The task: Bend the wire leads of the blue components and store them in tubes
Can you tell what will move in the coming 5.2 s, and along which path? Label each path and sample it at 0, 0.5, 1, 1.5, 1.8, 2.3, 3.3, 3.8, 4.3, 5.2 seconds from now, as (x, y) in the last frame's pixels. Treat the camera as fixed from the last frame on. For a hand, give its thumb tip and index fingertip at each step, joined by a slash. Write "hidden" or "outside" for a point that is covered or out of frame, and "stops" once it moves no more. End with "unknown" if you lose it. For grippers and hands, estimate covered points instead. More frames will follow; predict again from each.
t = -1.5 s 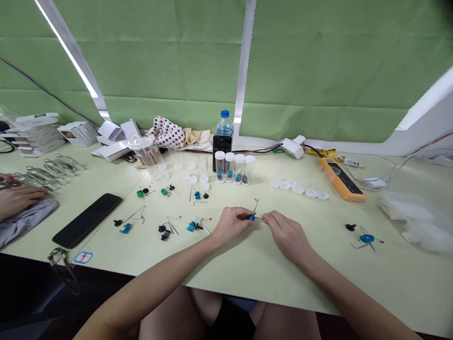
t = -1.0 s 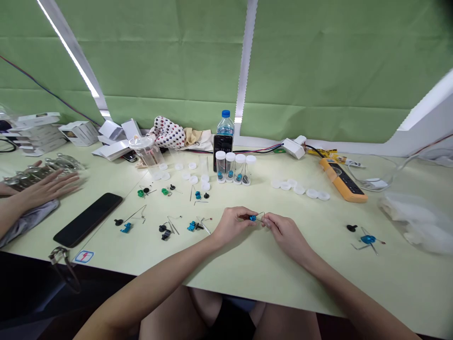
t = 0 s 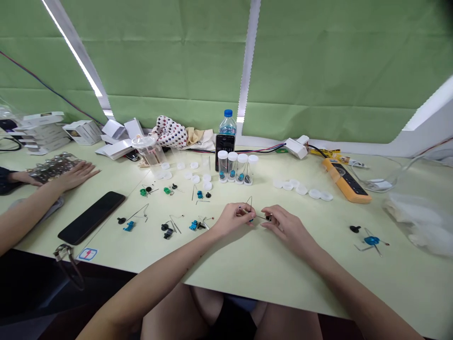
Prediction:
right hand: (267, 222)/(262, 217) (273, 223)/(265, 221) (268, 219)/(264, 225) (266, 220)/(261, 216) (272, 220)/(259, 217) (274, 218)/(263, 218) (279, 225)/(267, 220) (276, 226)/(266, 221) (276, 222)/(266, 222) (266, 216)/(264, 221)

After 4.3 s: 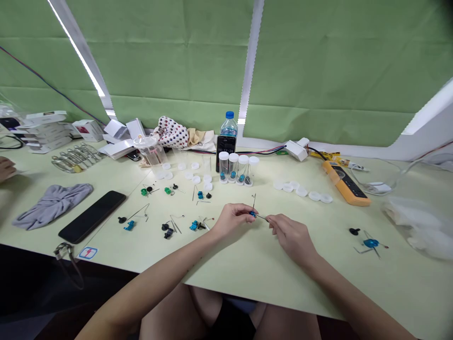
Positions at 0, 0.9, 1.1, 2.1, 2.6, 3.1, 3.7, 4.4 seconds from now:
left hand: (255, 219)/(258, 215) (256, 217)/(257, 211) (256, 214)/(258, 209) (254, 209)/(259, 209) stops
right hand: (277, 223)/(266, 223) (267, 217)/(264, 222) (268, 215)/(266, 221) (273, 216)/(269, 218) (273, 219)/(268, 220) (274, 222)/(268, 222) (270, 217)/(267, 223) (270, 215)/(267, 221)

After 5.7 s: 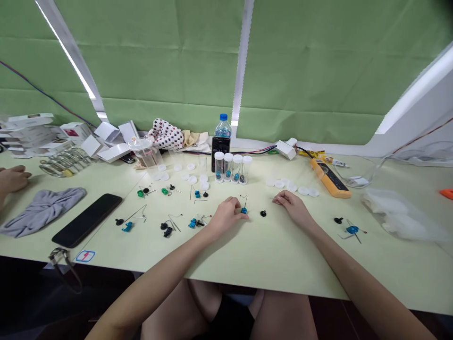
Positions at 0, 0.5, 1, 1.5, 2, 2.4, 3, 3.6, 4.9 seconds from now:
thin metal pin: (273, 199) (286, 202) (290, 215) stops
left hand: (250, 216)/(241, 211) (265, 240)/(259, 237) (282, 230)/(282, 215) (287, 230)/(282, 217) (287, 230)/(283, 216) (286, 229)/(283, 216) (287, 229)/(284, 213) (287, 229)/(283, 214) (263, 235)/(267, 233)
right hand: (278, 197)/(277, 200) (292, 204)/(291, 206) (300, 215)/(298, 219) (299, 215)/(297, 219) (299, 215)/(297, 219) (298, 215)/(296, 219) (299, 214)/(297, 218) (299, 214)/(296, 218) (301, 218)/(294, 218)

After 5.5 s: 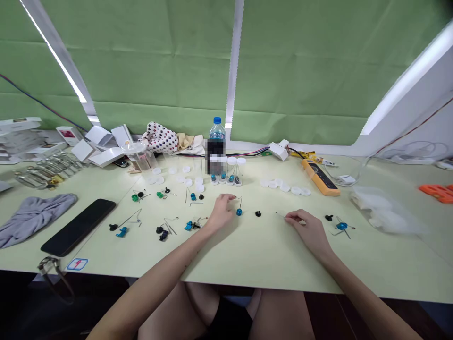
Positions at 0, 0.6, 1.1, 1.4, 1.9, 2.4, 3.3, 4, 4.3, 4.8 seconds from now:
blue component with bent wire lead: (239, 212) (236, 202) (239, 203) (238, 203) (239, 205) (239, 206) stops
thin metal pin: (281, 215) (247, 203) (247, 207) (247, 207) (247, 207) (248, 208) (250, 210) stops
left hand: (231, 212)/(237, 200) (240, 208)/(240, 204) (244, 207)/(242, 203) (244, 209)/(242, 204) (245, 209)/(243, 205) (244, 211)/(244, 207) (246, 210)/(247, 212) (247, 210)/(247, 215) (246, 212)/(248, 211) (248, 211)/(249, 211)
right hand: (287, 218)/(287, 221) (253, 207)/(253, 210) (254, 209)/(252, 213) (254, 210)/(252, 213) (255, 210)/(251, 214) (258, 213)/(251, 214) (256, 209)/(254, 211) (262, 216)/(251, 210) (262, 213)/(256, 215) (259, 211)/(255, 210)

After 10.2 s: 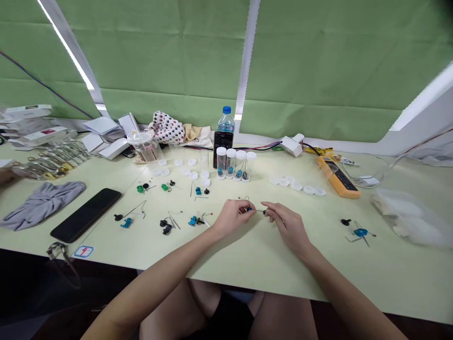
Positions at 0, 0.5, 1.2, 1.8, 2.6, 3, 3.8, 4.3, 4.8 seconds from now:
left hand: (255, 212)/(257, 215) (256, 211)/(256, 214) (258, 213)/(257, 214) (256, 212)/(256, 214) (257, 213)/(258, 216) (257, 214)/(257, 217) (257, 216)/(257, 216) (255, 216)/(259, 209) (250, 206)/(249, 198)
right hand: (272, 212)/(262, 206) (269, 213)/(262, 207) (268, 214)/(263, 207) (271, 216)/(260, 210) (268, 213)/(263, 209) (269, 216)/(261, 215) (267, 214)/(265, 218) (267, 212)/(266, 216) (271, 209)/(269, 212)

